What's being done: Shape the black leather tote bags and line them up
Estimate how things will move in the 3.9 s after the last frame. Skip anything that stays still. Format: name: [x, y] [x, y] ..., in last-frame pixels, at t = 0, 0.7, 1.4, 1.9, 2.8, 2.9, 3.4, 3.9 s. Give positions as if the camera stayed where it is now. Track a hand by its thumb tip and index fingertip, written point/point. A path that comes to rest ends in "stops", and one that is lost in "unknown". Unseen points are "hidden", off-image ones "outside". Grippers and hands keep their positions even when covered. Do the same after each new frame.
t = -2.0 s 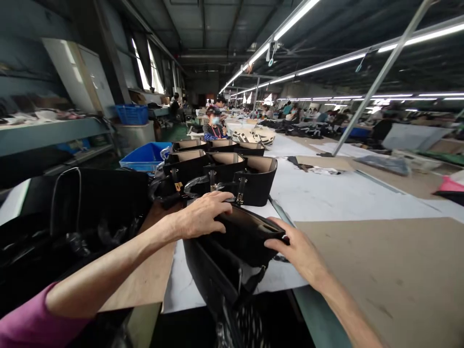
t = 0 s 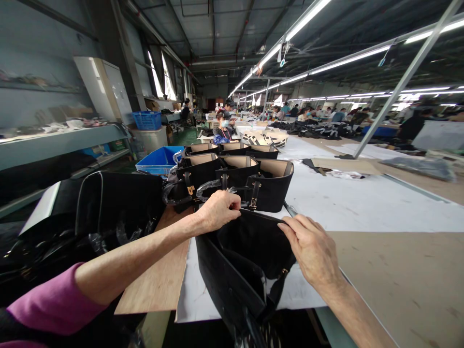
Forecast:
black leather tote bag: [245, 263] [244, 263] [257, 284] [257, 285] [261, 286] [260, 285] [260, 282] [265, 287]
left hand: [236, 213]/[235, 217] [237, 213]/[234, 217] [238, 239]/[234, 210] [226, 221]/[240, 219] [227, 221]/[229, 224] [226, 221]/[228, 223] [224, 218]/[226, 221] [226, 218]/[234, 207]
right hand: [283, 225]/[282, 224] [257, 214]/[258, 221] [266, 225]/[272, 231] [272, 230]/[278, 235] [272, 229]/[277, 234] [273, 228]/[277, 234] [256, 218]/[259, 225] [234, 220]/[232, 219]

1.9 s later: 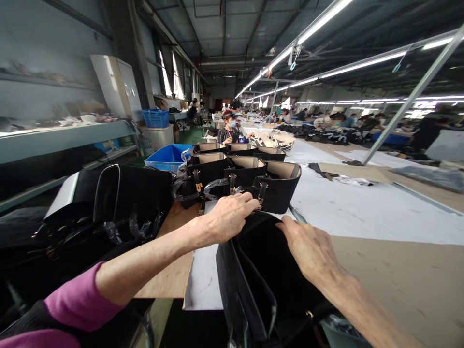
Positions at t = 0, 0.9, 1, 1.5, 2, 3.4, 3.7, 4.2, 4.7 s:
black leather tote bag: [267, 276] [270, 277] [269, 276] [269, 273] [274, 278] [279, 263] [284, 263] [285, 261] [292, 265]
left hand: [238, 216]/[252, 214] [239, 216]/[241, 219] [238, 215]/[241, 218] [236, 213]/[239, 215] [238, 212]/[246, 203] [235, 231]/[241, 231] [236, 223]/[241, 226] [240, 219]/[246, 219] [244, 228]/[263, 226]
right hand: [281, 227]/[287, 232] [281, 226]/[286, 232] [282, 225]/[286, 232] [266, 215]/[268, 222] [245, 216]/[243, 215] unknown

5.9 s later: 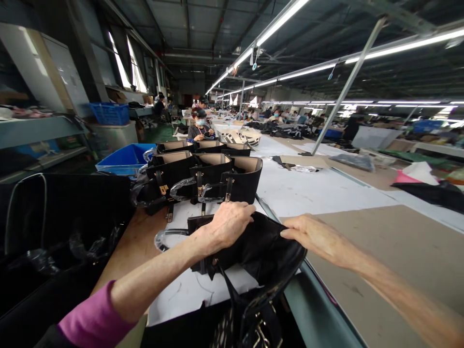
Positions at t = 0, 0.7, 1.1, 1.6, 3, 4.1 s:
black leather tote bag: [255, 255] [257, 255] [251, 254] [248, 257] [234, 250] [235, 253]
left hand: [250, 219]/[248, 218] [259, 218]/[253, 221] [264, 218]/[258, 220] [262, 215]/[258, 221] [203, 218]/[205, 226] [224, 218]/[216, 225]
right hand: [285, 232]/[302, 240] [286, 232]/[296, 240] [275, 222]/[280, 231] [270, 220]/[270, 223] [237, 215]/[247, 220] [232, 218]/[239, 221]

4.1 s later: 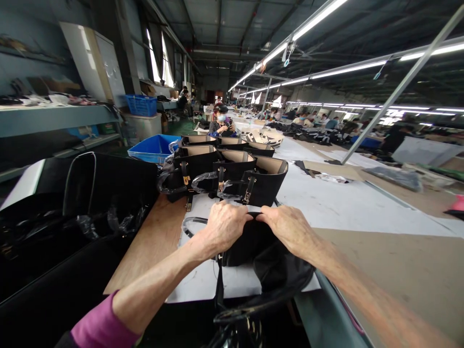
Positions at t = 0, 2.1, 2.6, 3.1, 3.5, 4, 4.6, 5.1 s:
black leather tote bag: [260, 253] [282, 233] [264, 236] [284, 266] [282, 272] [280, 267] [270, 266] [268, 258]
left hand: [251, 216]/[241, 221] [241, 218]/[240, 219] [225, 210]/[242, 187] [251, 220]/[275, 210] [278, 231]/[298, 233] [274, 225]/[273, 230] [261, 214]/[261, 221] [260, 215]/[260, 221]
right hand: [259, 217]/[265, 221] [298, 258]/[294, 239] [274, 257]/[264, 257] [342, 315]/[350, 289] [317, 266]/[317, 252] [314, 261]/[320, 241] [289, 245]/[295, 227] [298, 232]/[297, 232]

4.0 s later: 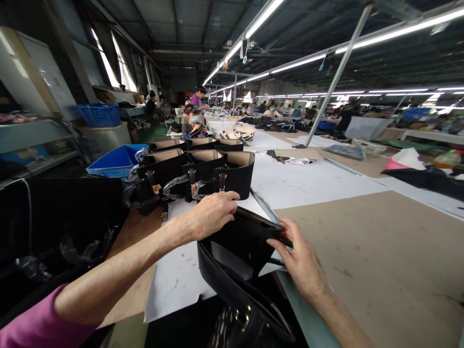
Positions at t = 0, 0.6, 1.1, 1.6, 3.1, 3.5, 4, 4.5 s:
black leather tote bag: [243, 253] [234, 255] [231, 248] [229, 243] [235, 258] [239, 252] [241, 250] [248, 249]
left hand: [233, 216]/[234, 221] [221, 208]/[222, 215] [220, 209]/[221, 215] [220, 208]/[223, 213] [214, 219]/[221, 220] [228, 218]/[234, 211] [224, 209]/[235, 199] [233, 205]/[243, 194]
right hand: [273, 239]/[277, 221] [251, 231]/[255, 213] [256, 217]/[257, 218] [254, 213]/[252, 210] [260, 216]/[266, 222] [259, 215]/[255, 209] [264, 218]/[261, 210] [276, 218]/[280, 217]

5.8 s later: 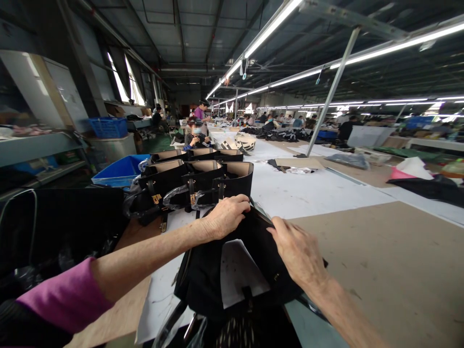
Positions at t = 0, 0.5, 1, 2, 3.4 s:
left hand: [242, 216]/[249, 215] [245, 218]/[245, 220] [246, 209]/[248, 211] [247, 208]/[254, 205] [254, 211]/[255, 212]
right hand: [273, 228]/[275, 232] [272, 227]/[275, 228] [272, 224]/[274, 223] [269, 219]/[270, 225] [282, 227]/[283, 237]

